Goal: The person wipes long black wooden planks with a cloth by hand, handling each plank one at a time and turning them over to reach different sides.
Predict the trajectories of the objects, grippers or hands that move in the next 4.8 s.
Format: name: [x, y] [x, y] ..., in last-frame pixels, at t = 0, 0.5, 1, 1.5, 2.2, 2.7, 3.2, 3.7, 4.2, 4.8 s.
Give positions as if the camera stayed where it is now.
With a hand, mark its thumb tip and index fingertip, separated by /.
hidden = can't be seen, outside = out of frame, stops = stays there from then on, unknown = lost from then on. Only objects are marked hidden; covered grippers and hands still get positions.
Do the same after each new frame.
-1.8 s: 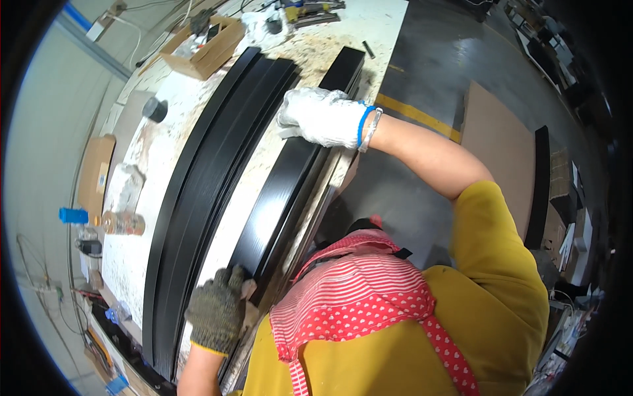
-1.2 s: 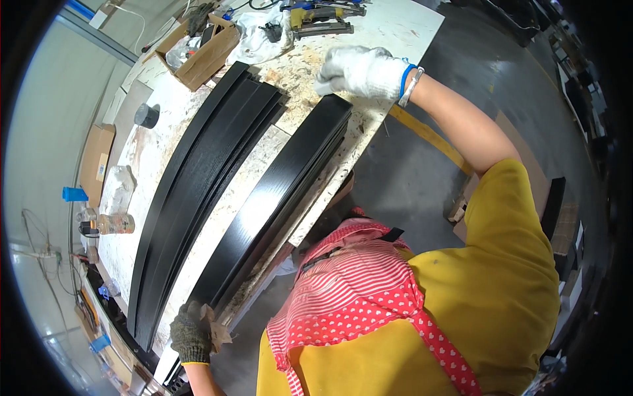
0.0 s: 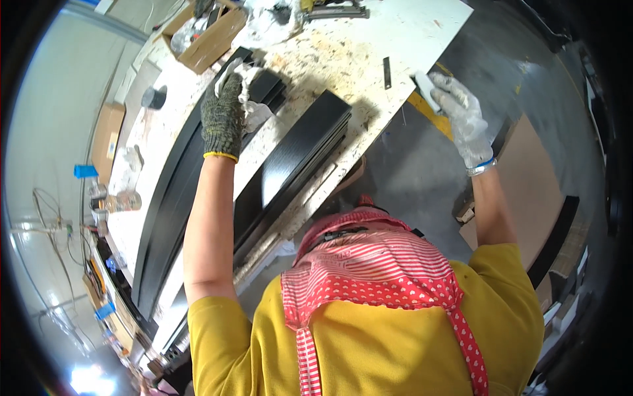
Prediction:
crumpled white cloth: [251, 104] [272, 214] [343, 115] [339, 138] [209, 276] [195, 298] [184, 318] [177, 317] [165, 348] [147, 334]
small white sanding block: [426, 91] [301, 77] [320, 41] [320, 47] [297, 78] [282, 92] [232, 145] [232, 151] [273, 111] [252, 127]
left hand: [239, 75]/[234, 75] [285, 232]/[265, 208] [334, 134]/[336, 108] [333, 160]/[340, 130] [214, 281]/[197, 275] [197, 299]/[183, 296] [183, 321]/[174, 317] [173, 314]/[168, 310] [156, 345]/[158, 343] [139, 333]/[137, 329]
right hand: [432, 94]/[429, 82] [339, 90]/[302, 73] [354, 54]/[326, 36] [344, 64]/[324, 42] [333, 83]/[295, 70] [311, 90]/[278, 82] [244, 153]/[234, 136] [244, 158]/[230, 143] [275, 119]/[277, 98] [272, 141]/[256, 126]

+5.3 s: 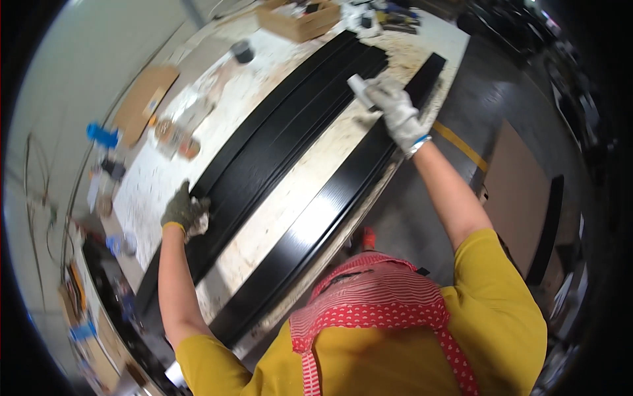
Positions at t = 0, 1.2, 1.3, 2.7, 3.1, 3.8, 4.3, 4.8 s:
crumpled white cloth: [199, 217] [204, 222] [206, 222] [230, 308] [238, 312] [254, 325] [319, 268] [372, 206]
small white sanding block: [360, 90] [355, 90] [358, 90] [295, 116] [307, 123] [333, 98] [386, 66] [453, 43]
long black wooden plank: [237, 143] [255, 122] [258, 121] [271, 162] [285, 176] [281, 216] [290, 224] [306, 190]
left hand: [204, 200]/[190, 186] [214, 211]/[200, 194] [214, 213]/[200, 196] [239, 285]/[217, 258] [248, 295]/[230, 255] [255, 295]/[233, 272] [316, 243]/[285, 221] [358, 192]/[328, 156]
right hand: [369, 89]/[366, 88] [362, 92]/[359, 87] [361, 92]/[359, 87] [308, 124]/[299, 109] [315, 128]/[309, 118] [355, 112]/[336, 101] [396, 65]/[384, 59] [457, 49]/[451, 44]

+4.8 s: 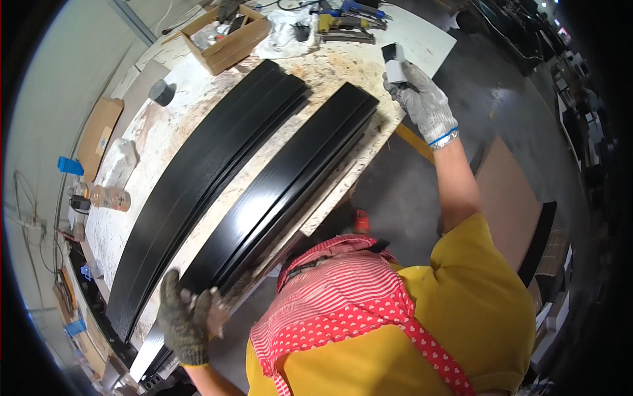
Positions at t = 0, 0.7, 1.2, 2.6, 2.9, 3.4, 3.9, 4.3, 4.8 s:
crumpled white cloth: [213, 312] [280, 244] [280, 244] [187, 332] [185, 330] [186, 324] [166, 354] stops
small white sanding block: [396, 67] [359, 86] [370, 81] [370, 122] [353, 139] [265, 241] [222, 290] [281, 224] [240, 254]
long black wooden plank: [228, 233] [221, 237] [223, 240] [220, 222] stops
left hand: [206, 295]/[174, 268] [280, 221]/[251, 186] [278, 219]/[251, 186] [167, 313]/[159, 304] [165, 312]/[157, 302] [167, 310]/[157, 299] [146, 340]/[140, 332] stops
right hand: [399, 78]/[396, 66] [369, 92]/[354, 73] [381, 92]/[370, 76] [363, 137]/[364, 119] [350, 159]/[354, 135] [277, 248]/[270, 234] [233, 296]/[229, 291] [283, 235]/[287, 229] [248, 264]/[247, 256]

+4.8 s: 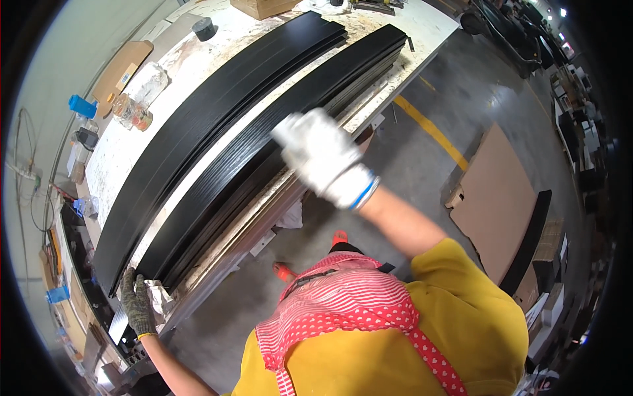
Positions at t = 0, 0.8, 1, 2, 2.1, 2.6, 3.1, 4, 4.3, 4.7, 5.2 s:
crumpled white cloth: [160, 297] [145, 318] [144, 317] [136, 342] [135, 340] [134, 344] [130, 348] [133, 340] [143, 365] [159, 362] [152, 358]
small white sanding block: [287, 132] [227, 176] [199, 226] [152, 289] [141, 309] [138, 307] [130, 326] [115, 343] [114, 329] [119, 343] [97, 315]
left hand: [138, 280]/[130, 270] [127, 305]/[124, 297] [126, 305]/[122, 299] [131, 333]/[115, 314] [131, 332]/[114, 312] [129, 332]/[112, 315] [130, 340]/[114, 322] [128, 332]/[115, 315] [145, 363]/[137, 351] [156, 351]/[143, 335] [147, 352]/[140, 340]
right hand: [294, 144]/[294, 135] [234, 190]/[234, 187] [210, 234]/[205, 225] [162, 297]/[148, 290] [155, 313]/[145, 307] [145, 313]/[141, 309] [136, 330]/[131, 328] [122, 349]/[117, 346] [122, 337]/[112, 327] [118, 342]/[118, 338] [100, 317]/[98, 313]

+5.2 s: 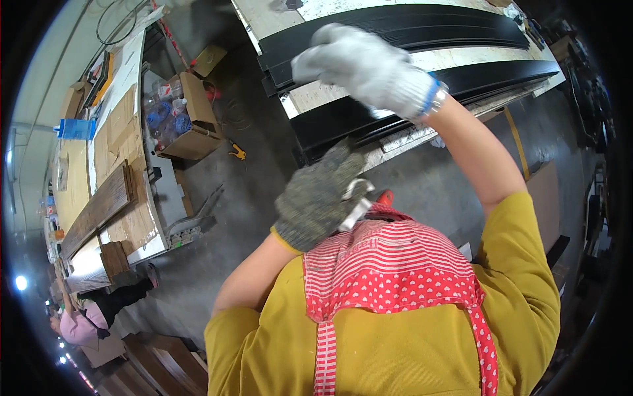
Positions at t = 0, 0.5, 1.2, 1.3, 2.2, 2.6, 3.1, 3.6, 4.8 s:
crumpled white cloth: [357, 201] [274, 185] [333, 205] [334, 204] [335, 207] [332, 201] [405, 156] [475, 120] [526, 96]
small white sanding block: [305, 69] [328, 149] [288, 106] [287, 105] [317, 94] [408, 70] [472, 58] [490, 52] [539, 55]
left hand: [355, 185]/[352, 159] [280, 154]/[291, 128] [334, 177]/[330, 154] [336, 177]/[331, 156] [333, 177]/[330, 157] [330, 168]/[324, 150] [409, 119]/[392, 97] [476, 99]/[465, 78] [524, 80]/[517, 67]
right hand: [318, 75]/[309, 69] [337, 157]/[331, 149] [293, 114]/[294, 103] [297, 105]/[299, 96] [328, 101]/[322, 95] [415, 70]/[411, 68] [476, 62]/[473, 59] [494, 56]/[490, 53] [541, 58]/[539, 57]

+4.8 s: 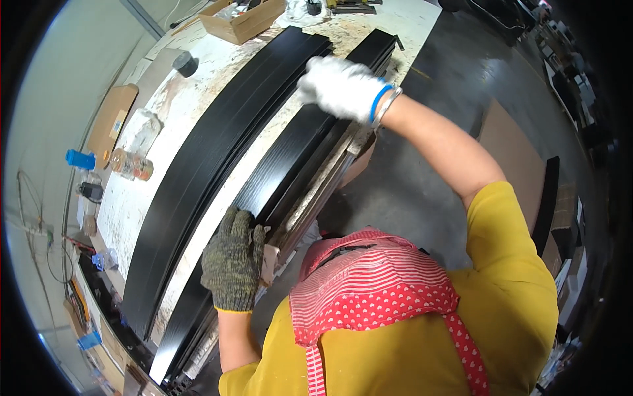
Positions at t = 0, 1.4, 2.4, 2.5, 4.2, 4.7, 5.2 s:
crumpled white cloth: [268, 263] [271, 257] [212, 276] [211, 276] [235, 252] [221, 285] [261, 265]
small white sanding block: [306, 93] [366, 31] [336, 41] [336, 39] [324, 29] [357, 36] [381, 46]
long black wooden plank: [257, 190] [257, 190] [250, 228] [249, 228] [263, 185] [247, 226] [263, 222]
left hand: [259, 231]/[243, 215] [244, 229]/[232, 232] [254, 239]/[227, 227] [253, 239]/[226, 226] [231, 241]/[200, 217] [252, 237]/[239, 237] [257, 238]/[223, 224]
right hand: [308, 99]/[312, 93] [373, 37]/[371, 32] [347, 34]/[335, 33] [348, 32]/[336, 32] [329, 28]/[322, 25] [380, 38]/[362, 34] [398, 58]/[385, 37]

